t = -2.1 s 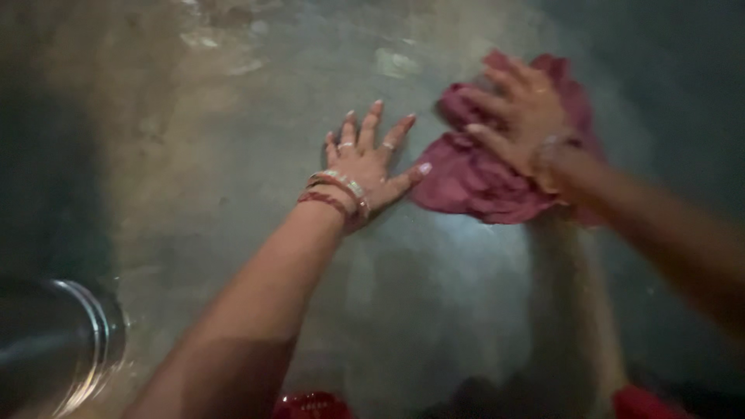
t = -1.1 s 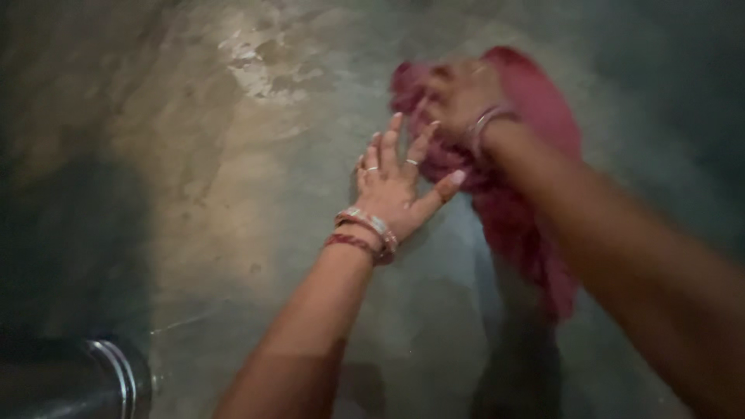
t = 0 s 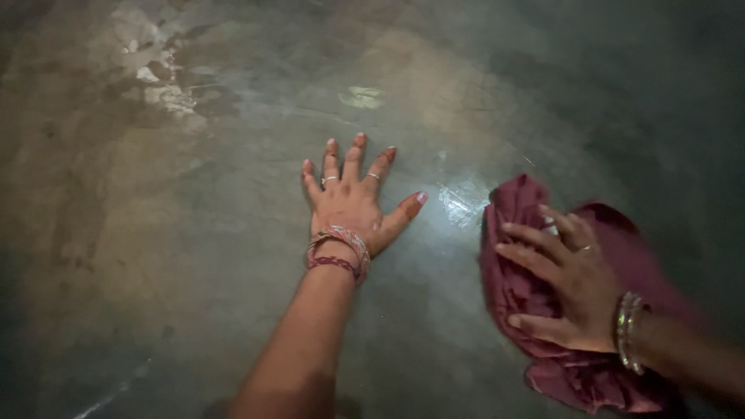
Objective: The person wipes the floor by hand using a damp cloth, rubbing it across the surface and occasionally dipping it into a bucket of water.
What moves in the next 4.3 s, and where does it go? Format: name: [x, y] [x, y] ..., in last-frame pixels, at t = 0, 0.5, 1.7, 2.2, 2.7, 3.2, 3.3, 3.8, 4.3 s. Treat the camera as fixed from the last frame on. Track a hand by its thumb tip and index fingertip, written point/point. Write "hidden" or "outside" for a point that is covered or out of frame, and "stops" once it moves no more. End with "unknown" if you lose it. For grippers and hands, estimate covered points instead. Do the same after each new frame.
maroon cloth: [570, 297] [519, 302] [530, 311] [527, 285] [537, 282] [545, 288] [544, 289] [539, 295] [587, 309]
left hand: [426, 198]/[391, 147] [426, 199]/[391, 147] [473, 263]/[457, 194] [468, 258]/[452, 191] [481, 251]/[464, 186] [481, 252]/[472, 187] [480, 253]/[470, 187] [475, 262]/[464, 194] [513, 317]/[519, 243]
right hand: [514, 321]/[500, 248] [446, 320]/[419, 281] [486, 357]/[469, 285] [501, 330]/[472, 260] [501, 326]/[488, 259] [501, 334]/[494, 260] [505, 336]/[491, 261] [498, 330]/[493, 258] [567, 326]/[580, 261]

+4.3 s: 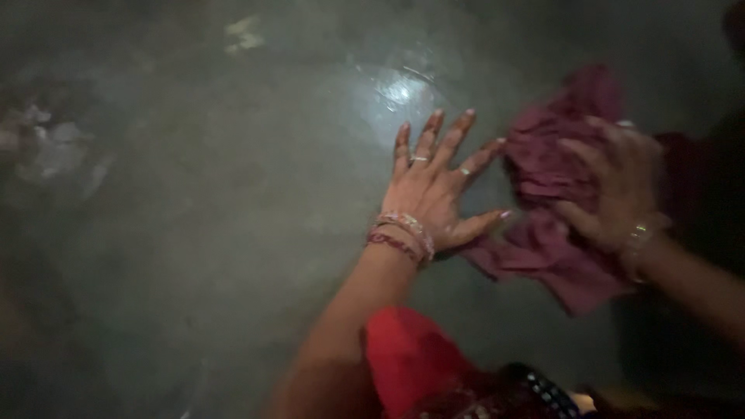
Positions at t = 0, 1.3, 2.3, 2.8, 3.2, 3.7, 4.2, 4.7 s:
maroon cloth: [576, 192] [572, 158] [530, 245] [596, 197] [633, 196] [664, 223] [729, 233] [714, 251]
left hand: [508, 217]/[503, 140] [523, 229]/[516, 150] [530, 226]/[508, 149] [530, 224]/[517, 160] [544, 230]/[531, 170] [706, 308]/[709, 220] [717, 303]/[730, 212] [726, 329]/outside
right hand: [558, 214]/[565, 145] [563, 168]/[563, 101] [490, 269]/[490, 197] [582, 188]/[605, 122] [625, 205]/[654, 140] [694, 307]/[661, 221] [710, 249]/[739, 172] [697, 282]/[744, 211]

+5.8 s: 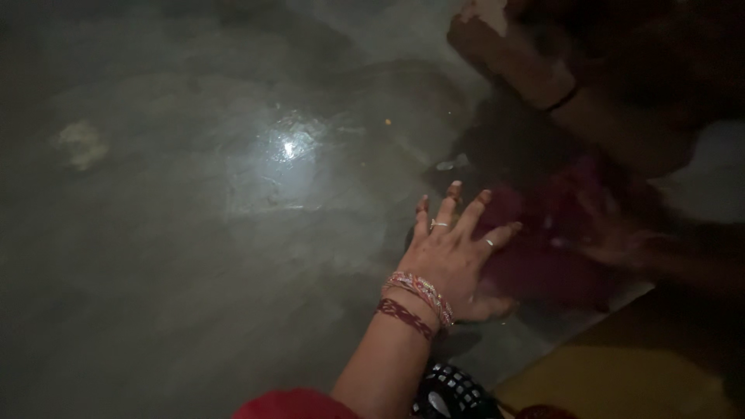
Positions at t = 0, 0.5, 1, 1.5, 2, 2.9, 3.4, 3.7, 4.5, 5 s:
maroon cloth: [559, 239] [562, 241] [491, 271] [395, 254] [330, 237] [307, 222] [319, 223] [346, 242] [312, 136] [318, 241]
left hand: [511, 315]/[516, 223] [513, 309]/[511, 220] [493, 287]/[480, 201] [445, 273]/[435, 193] [378, 304]/[350, 222] [378, 308]/[348, 248] [370, 305]/[339, 242] [360, 295]/[328, 238] [339, 210]/[294, 163] [294, 221]/[253, 193]
right hand: [532, 246]/[547, 181] [489, 271]/[484, 203] [452, 288]/[458, 228] [382, 320]/[366, 240] [303, 300]/[262, 224] [308, 314]/[275, 258] [324, 312]/[289, 259] [355, 307]/[330, 248] [292, 167]/[243, 91] [307, 283]/[253, 242]

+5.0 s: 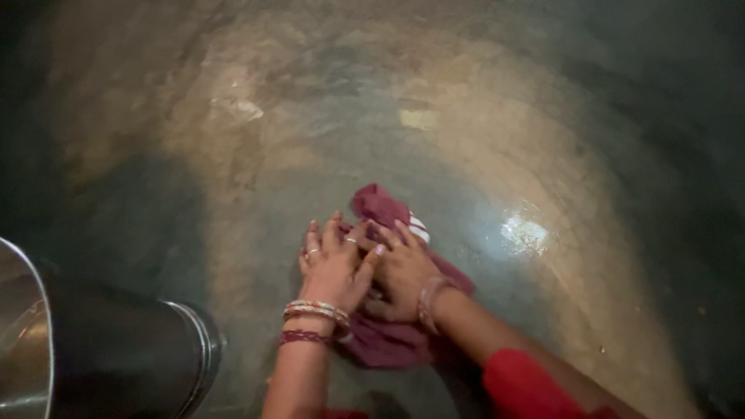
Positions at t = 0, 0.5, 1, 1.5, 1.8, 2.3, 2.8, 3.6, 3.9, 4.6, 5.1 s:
maroon cloth: [393, 279] [439, 238] [390, 171] [319, 246] [379, 250] [517, 245] [419, 232] [479, 238] [480, 184] [452, 172] [540, 195]
left hand: [381, 254]/[367, 224] [363, 263]/[341, 213] [347, 244]/[318, 191] [330, 247]/[299, 208] [355, 234]/[330, 191] [357, 208]/[326, 170] [364, 205]/[334, 169] [361, 198]/[332, 166] [359, 201]/[330, 170] stops
right hand: [370, 305]/[351, 256] [454, 245]/[439, 199] [363, 187]/[354, 126] [311, 273]/[294, 240] [387, 256]/[374, 216] [518, 256]/[543, 194] [409, 260]/[378, 203] [486, 243]/[483, 188] [462, 189]/[480, 135] [438, 172]/[456, 123] [540, 204]/[581, 161]

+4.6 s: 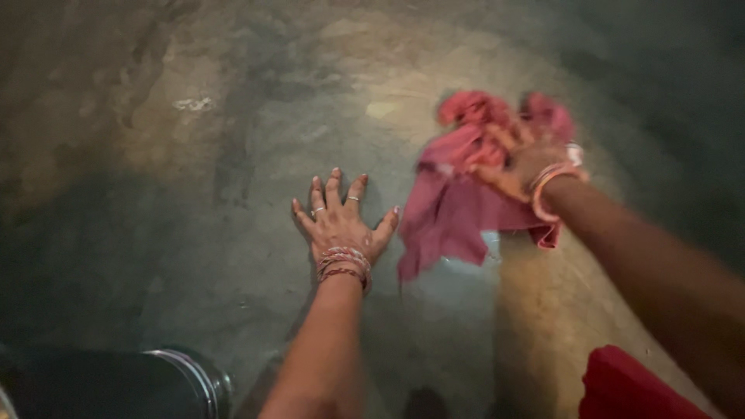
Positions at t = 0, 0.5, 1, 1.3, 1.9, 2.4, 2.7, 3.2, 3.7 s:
maroon cloth: [483, 175] [564, 198] [439, 217] [441, 197] [625, 178] [506, 220] [439, 236] [464, 175] [614, 182]
left hand: [395, 213]/[360, 174] [398, 211]/[357, 172] [410, 212]/[365, 173] [411, 211]/[366, 178] [408, 209]/[361, 176] [413, 208]/[365, 175] [410, 206]/[371, 177] [399, 209]/[363, 183] [388, 209]/[352, 183]
right hand: [470, 175]/[485, 124] [568, 207]/[603, 164] [420, 275]/[429, 222] [428, 243]/[431, 194] [603, 174]/[649, 152] [472, 269]/[492, 226] [415, 296]/[424, 242] [434, 201]/[450, 142] [595, 180]/[634, 154]

